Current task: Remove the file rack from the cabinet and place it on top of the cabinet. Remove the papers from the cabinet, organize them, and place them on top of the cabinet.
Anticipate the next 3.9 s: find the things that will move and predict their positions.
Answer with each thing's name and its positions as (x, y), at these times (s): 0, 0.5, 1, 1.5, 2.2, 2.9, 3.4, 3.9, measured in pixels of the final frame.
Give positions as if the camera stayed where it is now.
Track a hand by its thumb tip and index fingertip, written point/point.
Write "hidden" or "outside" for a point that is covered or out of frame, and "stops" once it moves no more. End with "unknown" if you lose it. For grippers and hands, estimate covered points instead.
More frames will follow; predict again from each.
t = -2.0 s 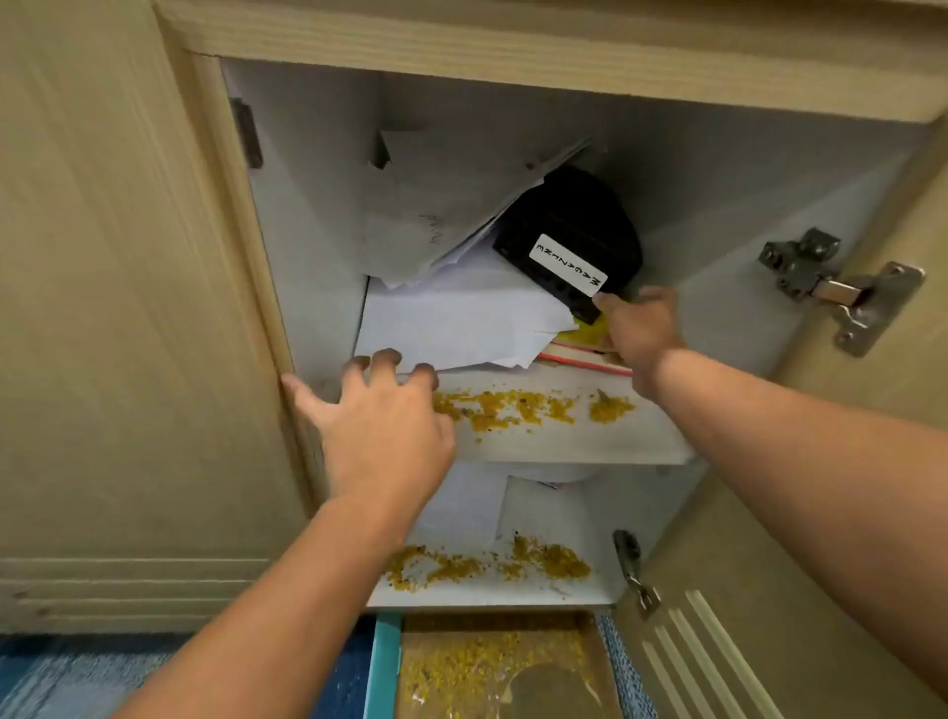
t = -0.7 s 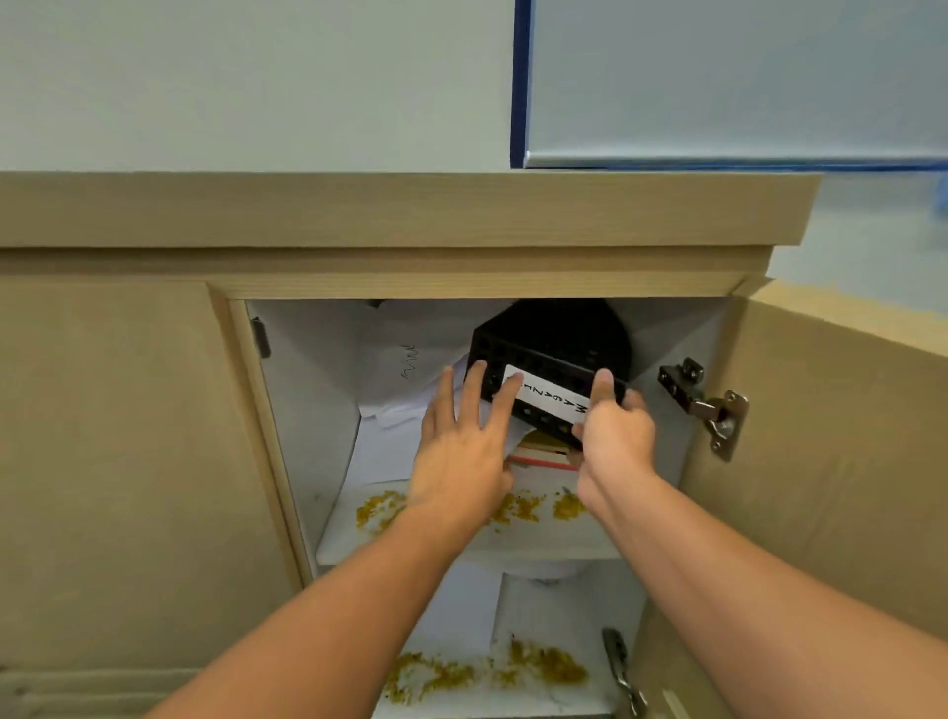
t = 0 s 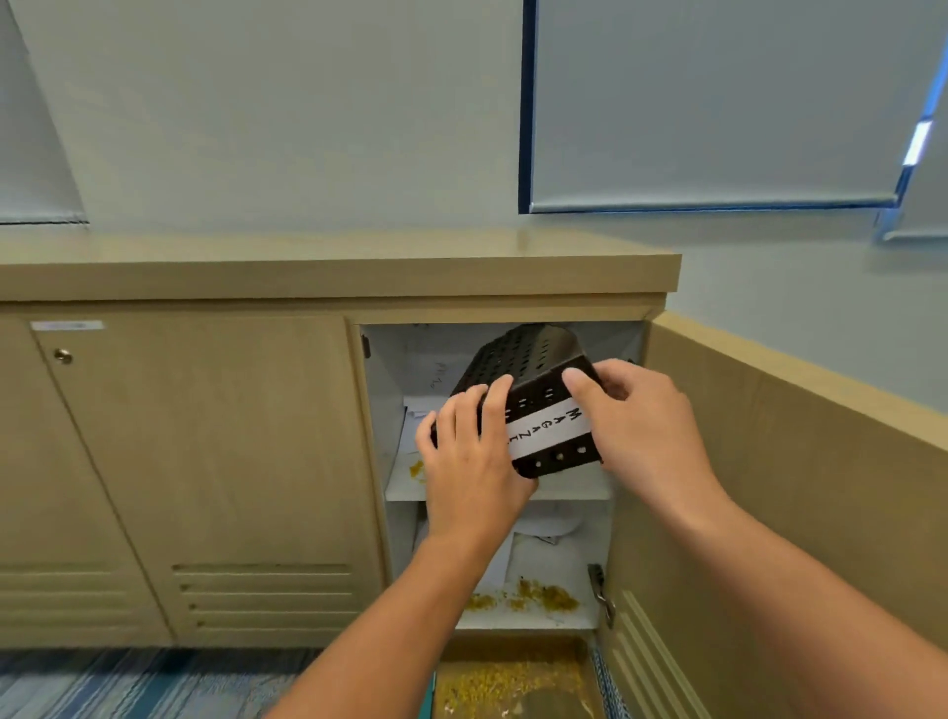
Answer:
black magazine file rack: (530, 400) (383, 152) (342, 136) (333, 157) (358, 200) hidden hidden hidden
stack of white papers with scribbled sheet: (434, 371) (434, 371) (434, 371) (434, 371) (434, 371) (479, 372) (471, 372) (528, 361)
left hand: (532, 470)/(499, 380) (443, 246)/(231, 137) (398, 193)/(316, 113) (378, 225)/(315, 140) (450, 405)/(459, 394) (463, 455)/(472, 444) (440, 446)/(449, 433) (460, 442)/(460, 403)
right hand: (574, 364)/(563, 387) (504, 162)/(518, 84) (506, 258)/(508, 227) (528, 269)/(527, 247) (517, 432)/(508, 424) (507, 397)/(543, 398) (526, 367)/(527, 366) (557, 387)/(573, 380)

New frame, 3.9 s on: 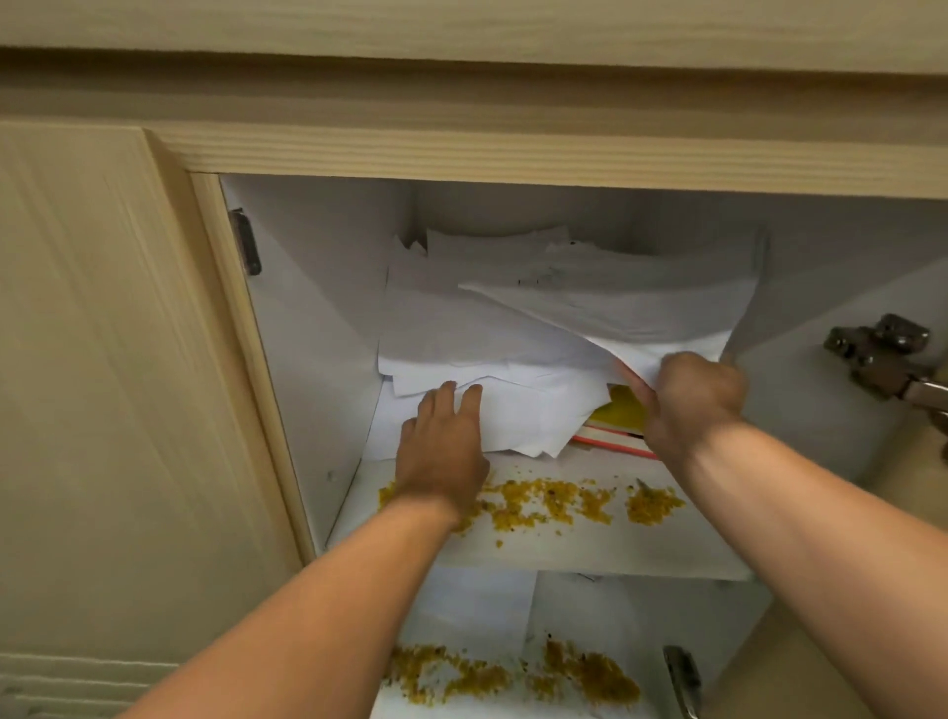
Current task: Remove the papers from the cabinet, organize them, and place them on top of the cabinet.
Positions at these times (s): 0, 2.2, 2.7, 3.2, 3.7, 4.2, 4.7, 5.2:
stack of white papers with scribbled sheet: (607, 311) (540, 357) (531, 376) (532, 376) (534, 341) (534, 335) (540, 346) (534, 322)
left hand: (472, 451)/(475, 381) (466, 379)/(442, 376) (485, 385)/(465, 363) (452, 341)/(462, 357) (457, 383)/(469, 394) (453, 366)/(445, 329) (442, 333)/(447, 352) (375, 321)/(400, 311)
right hand: (665, 365)/(687, 352) (613, 394)/(618, 388) (569, 384)/(630, 359) (603, 395)/(605, 397) (644, 338)/(649, 342) (587, 353)/(603, 354) (613, 356)/(632, 353) (661, 351)/(673, 356)

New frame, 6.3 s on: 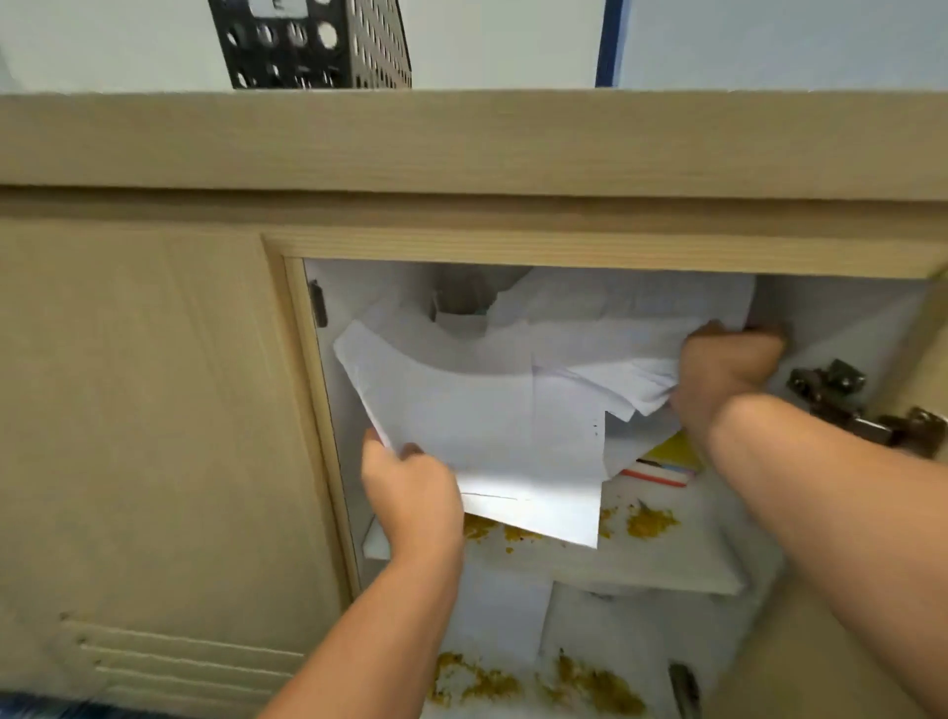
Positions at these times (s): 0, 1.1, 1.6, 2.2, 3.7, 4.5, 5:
stack of white papers with scribbled sheet: (548, 378) outside outside outside outside hidden hidden
left hand: (412, 459)/(410, 416) outside unknown
right hand: (741, 321)/(738, 323) outside outside outside outside outside unknown

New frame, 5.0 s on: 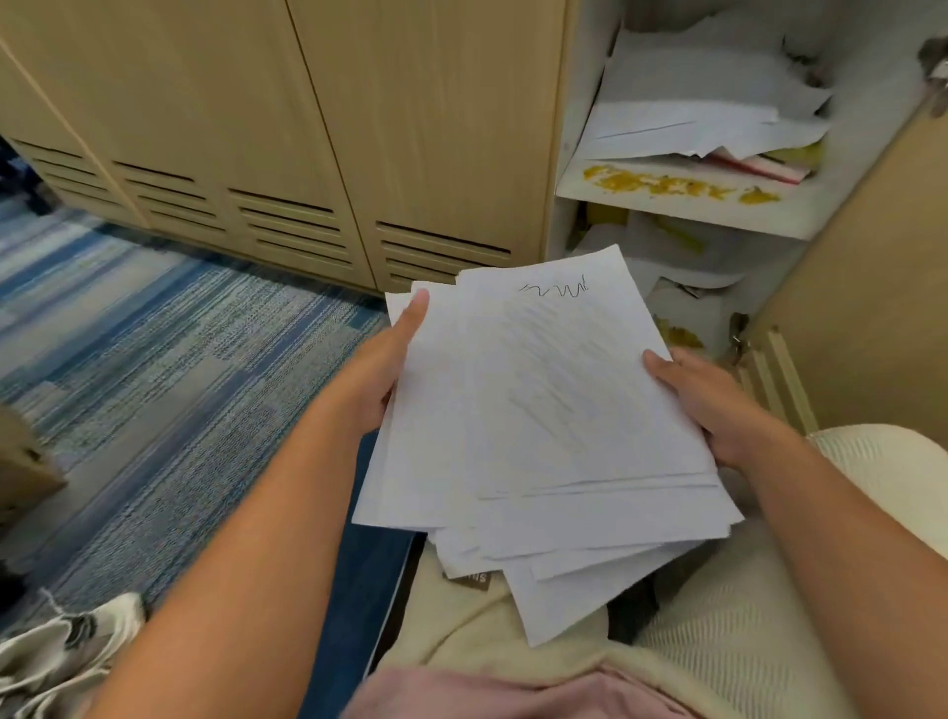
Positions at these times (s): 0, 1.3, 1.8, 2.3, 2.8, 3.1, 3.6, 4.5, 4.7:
stack of white papers with scribbled sheet: (548, 422) (546, 354) (540, 362) (542, 352) (482, 349) (505, 360) (532, 389) (591, 208) (580, 185)
left hand: (432, 295)/(451, 324) (448, 309)/(440, 277) (451, 331)/(444, 301) (478, 337)/(471, 305) (437, 338)/(429, 312) (473, 329)/(475, 302) (488, 358)/(479, 329) (505, 272)/(471, 231) (510, 239)/(473, 192)
right hand: (643, 353)/(630, 358) (694, 281)/(689, 276) (691, 280)/(683, 277) (702, 294)/(686, 290) outside (727, 137)/(725, 133) (562, 258)/(583, 219) (632, 270)/(654, 238) (642, 222)/(661, 196)

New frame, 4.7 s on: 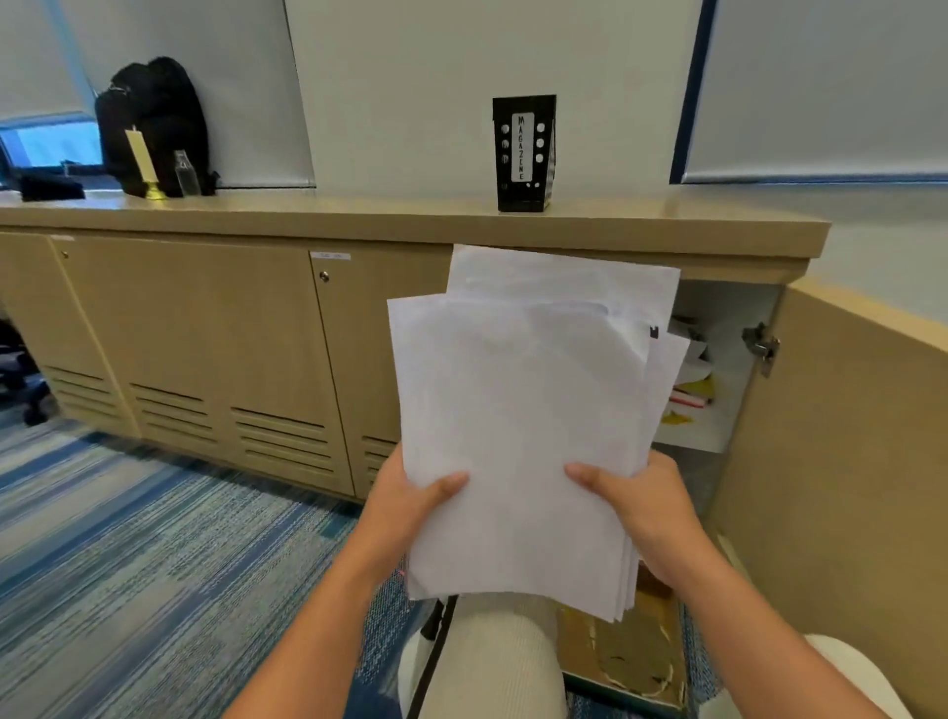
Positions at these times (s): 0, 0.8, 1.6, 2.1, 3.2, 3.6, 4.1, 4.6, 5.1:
stack of white papers with scribbled sheet: (526, 437) (650, 240) (651, 197) (652, 203) (652, 203) hidden hidden hidden hidden
bunch of blank white papers: (618, 336) (618, 336) (618, 336) (618, 336) (618, 336) (618, 336) (575, 324) (582, 319) (601, 334)
left hand: (477, 482)/(449, 443) (567, 281)/(553, 214) (641, 222)/(651, 192) (636, 247)/(635, 210) (600, 393)/(610, 388) (592, 386)/(601, 380) (569, 376)/(576, 370) (565, 378)/(572, 369) (580, 343)/(584, 350)
right hand: (569, 471)/(580, 450) (684, 254)/(698, 229) (692, 219)/(682, 213) (674, 233)/(679, 215) (644, 392)/(633, 389) (605, 383)/(602, 350) (599, 362)/(591, 340) (634, 330)/(614, 322) (649, 382)/(631, 374)

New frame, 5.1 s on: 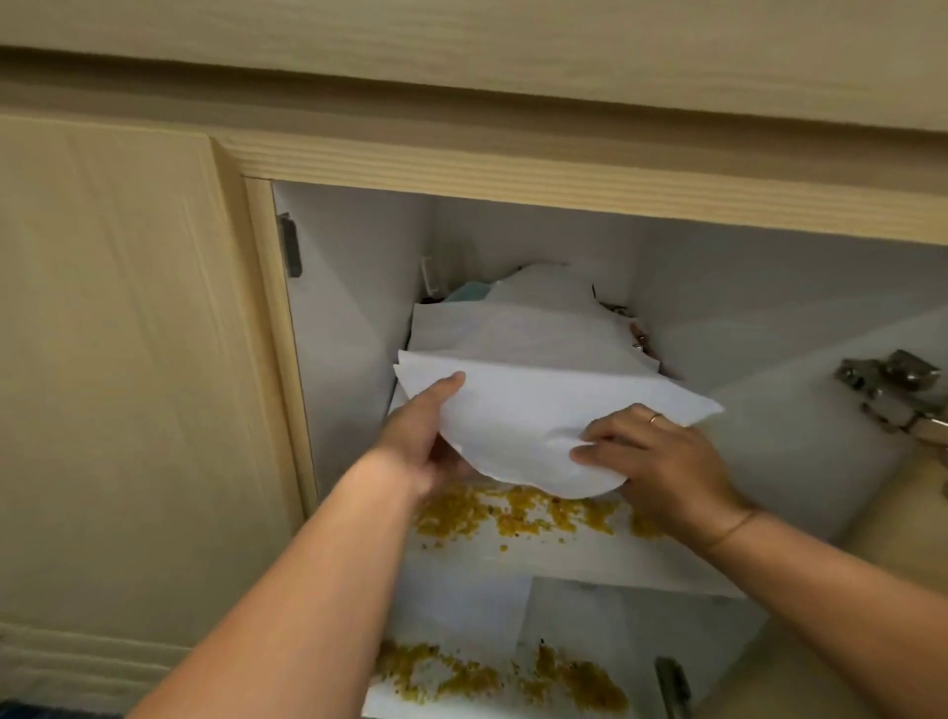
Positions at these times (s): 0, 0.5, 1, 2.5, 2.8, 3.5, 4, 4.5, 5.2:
bunch of blank white papers: (541, 408) (544, 373) (548, 410) (570, 414) (596, 366) (579, 377) outside hidden hidden
left hand: (470, 381)/(479, 390) (481, 399)/(471, 357) (480, 378)/(474, 369) (473, 390)/(489, 380) (472, 393)/(456, 375) (432, 337)/(436, 323) (260, 716)/(316, 684) unknown
right hand: (615, 464)/(578, 446) (610, 381)/(646, 366) (599, 406)/(618, 401) (621, 397)/(630, 386) (676, 370)/(689, 374) (690, 380)/(698, 386) (860, 703)/(817, 656) unknown

